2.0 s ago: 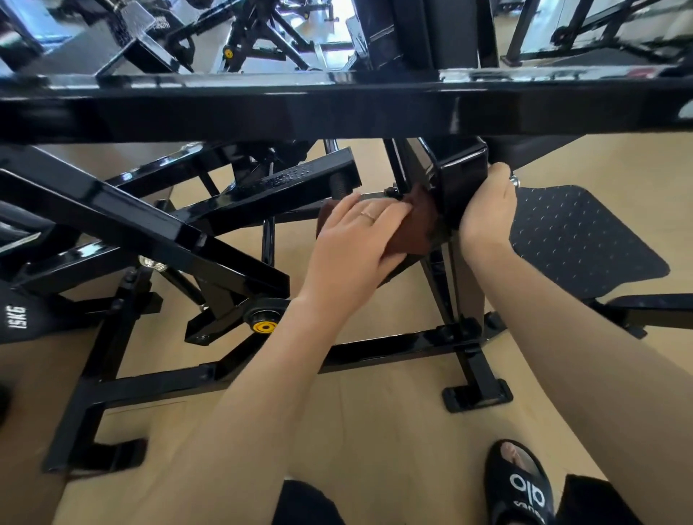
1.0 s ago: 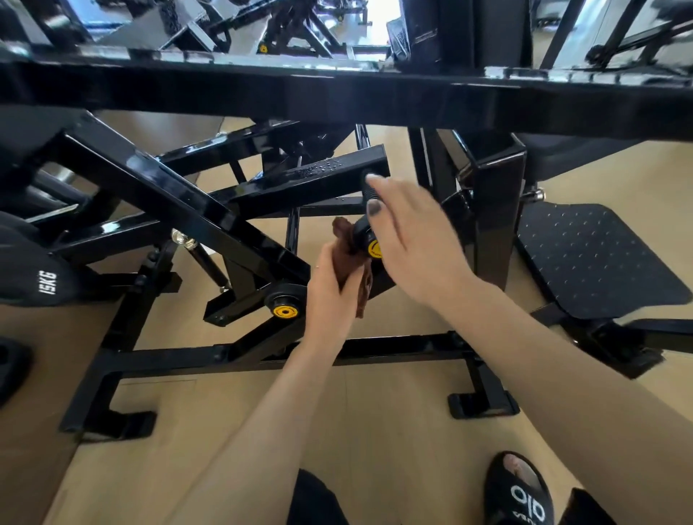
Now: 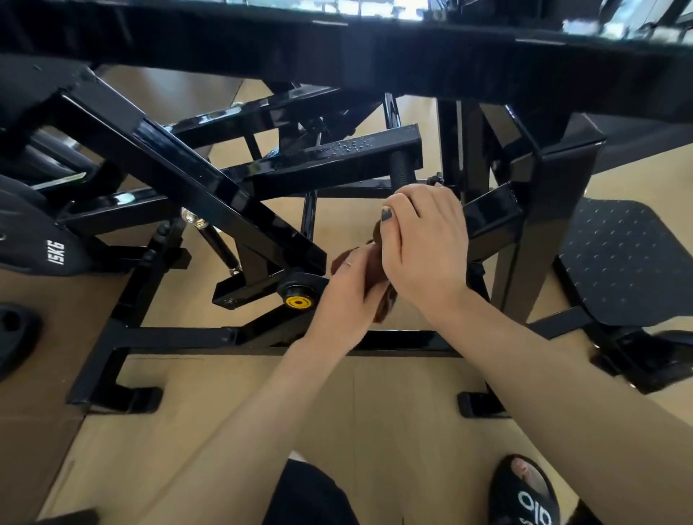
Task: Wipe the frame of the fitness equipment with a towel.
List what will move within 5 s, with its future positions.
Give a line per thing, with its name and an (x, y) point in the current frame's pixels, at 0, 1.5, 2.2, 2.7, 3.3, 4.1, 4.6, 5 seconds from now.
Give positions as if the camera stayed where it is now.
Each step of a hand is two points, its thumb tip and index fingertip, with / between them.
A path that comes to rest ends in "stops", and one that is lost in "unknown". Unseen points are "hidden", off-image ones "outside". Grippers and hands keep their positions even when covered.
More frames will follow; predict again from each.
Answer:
brown towel: (376, 281) (335, 289) (298, 285) (293, 295) (286, 309) (286, 315) (260, 325) (257, 325)
left hand: (386, 276)/(387, 250) (339, 292)/(329, 267) (277, 270)/(278, 265) (281, 287)/(275, 278) (278, 308)/(274, 293) (286, 318)/(285, 302) (254, 327)/(254, 320) (248, 325)/(239, 338)
right hand: (394, 209)/(391, 209) (396, 208)/(389, 214) (401, 204)/(397, 211) (398, 201)/(394, 205) (394, 206)/(394, 208) (320, 292)/(346, 289) (326, 293)/(346, 289) (320, 294)/(343, 290)

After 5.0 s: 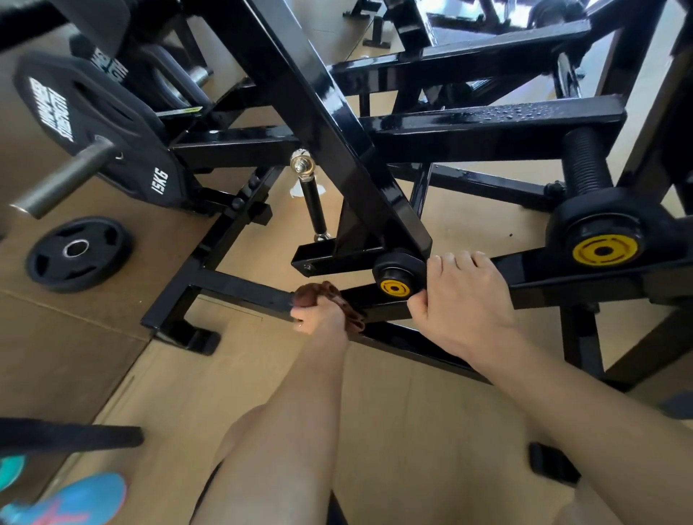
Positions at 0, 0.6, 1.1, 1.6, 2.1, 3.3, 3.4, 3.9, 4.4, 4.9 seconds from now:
brown towel: (328, 300) (466, 302) (494, 295) outside outside outside outside (599, 260) (307, 283) (358, 273)
left hand: (320, 298)/(306, 308) (453, 290)/(431, 296) (499, 289)/(505, 270) outside outside/(688, 248) outside outside (579, 266)/(583, 222) (309, 290)/(310, 277) (360, 270)/(363, 249)
right hand: (422, 285)/(447, 287) outside outside outside outside outside outside outside (371, 292)/(417, 234) (380, 294)/(420, 248)

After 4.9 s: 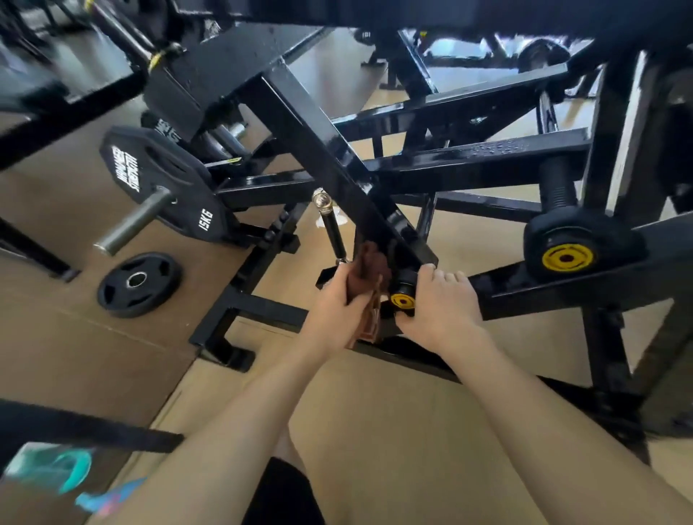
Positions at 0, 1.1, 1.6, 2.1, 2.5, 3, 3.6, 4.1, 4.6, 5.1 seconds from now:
brown towel: (368, 287) (350, 316) (331, 308) (306, 314) (304, 308) (264, 292) (260, 295) (263, 301) (243, 306) (216, 321)
left hand: (370, 284)/(372, 266) (346, 326)/(349, 312) (320, 313)/(330, 293) (303, 306)/(313, 296) (305, 318)/(311, 303) (265, 304)/(268, 286) (259, 307)/(262, 287) (260, 316)/(265, 292) (237, 323)/(241, 300) (217, 328)/(216, 317)
right hand: (391, 306)/(425, 265) (376, 339)/(377, 294) (345, 344)/(338, 312) (337, 328)/(335, 311) (325, 329)/(333, 315) (323, 330)/(336, 312) (321, 334)/(314, 295) (312, 335)/(303, 293) (304, 329)/(312, 310) (303, 329)/(311, 312)

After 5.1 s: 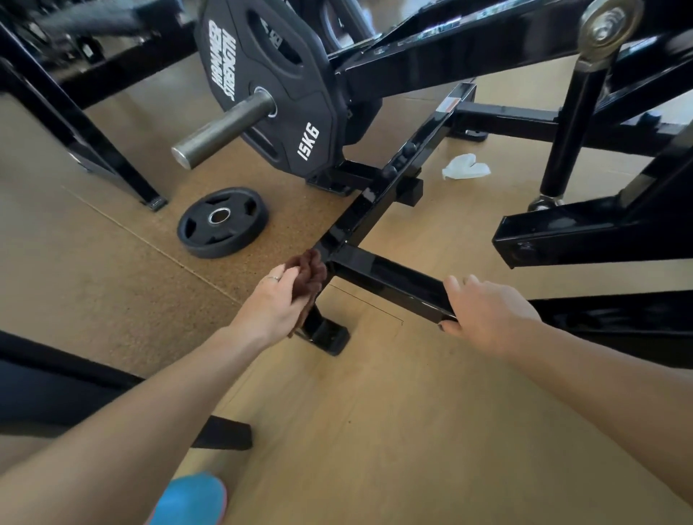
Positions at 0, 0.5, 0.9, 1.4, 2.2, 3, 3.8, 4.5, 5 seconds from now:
brown towel: (309, 277) (347, 228) (324, 256) (382, 187) (385, 182) (337, 240) (574, 205) (557, 216) (505, 255)
left hand: (309, 287)/(309, 272) (353, 243)/(345, 221) (327, 268)/(320, 246) (385, 201)/(377, 178) (388, 197)/(372, 173) (335, 253)/(327, 240) (585, 206)/(580, 191) (564, 217)/(568, 196) (503, 218)/(510, 221)
right hand: (438, 313)/(455, 289) (433, 310)/(451, 287) (434, 312)/(452, 288) (454, 352)/(469, 309) (435, 325)/(455, 287) (511, 339)/(472, 281) (601, 334)/(616, 280) (590, 335)/(616, 284) (585, 333)/(612, 283)

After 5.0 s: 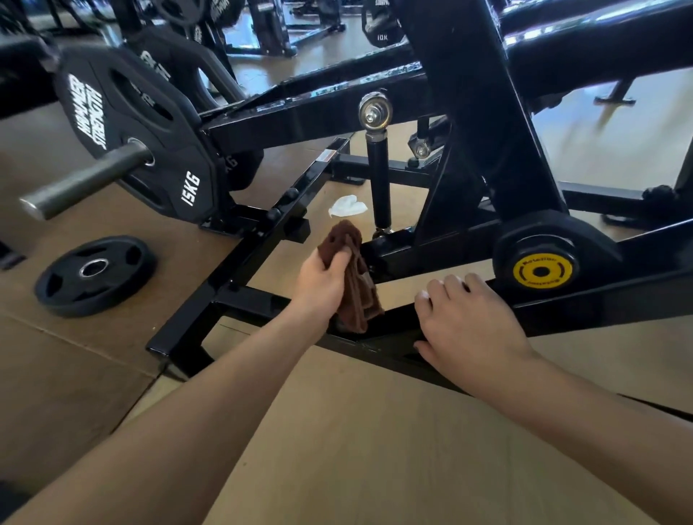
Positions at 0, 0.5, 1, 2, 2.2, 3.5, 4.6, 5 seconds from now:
brown towel: (352, 276) (387, 242) (410, 220) outside (402, 4) (490, 106) outside (547, 144)
left hand: (346, 246)/(351, 248) (388, 240)/(389, 226) (417, 207)/(426, 207) outside outside (481, 184)/(542, 115) (518, 82)/(525, 31) (559, 192)/(588, 176)
right hand: (412, 330)/(426, 289) (422, 320)/(431, 296) (473, 226)/(523, 157) (475, 245)/(545, 142) (474, 250)/(540, 145) (631, 118)/(576, 113) (661, 240)/(691, 264) (670, 228)/(678, 235)

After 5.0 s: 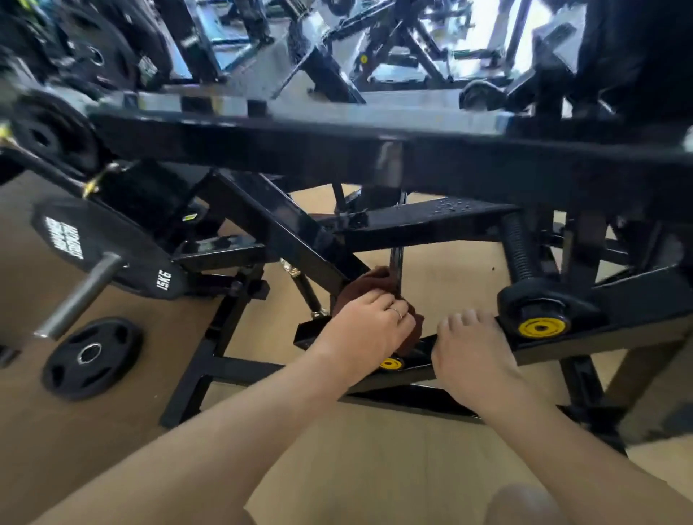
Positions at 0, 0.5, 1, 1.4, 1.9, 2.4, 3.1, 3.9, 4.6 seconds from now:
brown towel: (379, 298) (300, 319) hidden outside (176, 69) (200, 102) (201, 126) (197, 122) (208, 86)
left hand: (384, 328)/(401, 313) (303, 325)/(311, 263) unknown
right hand: (437, 340)/(451, 333) (374, 306)/(340, 316) unknown

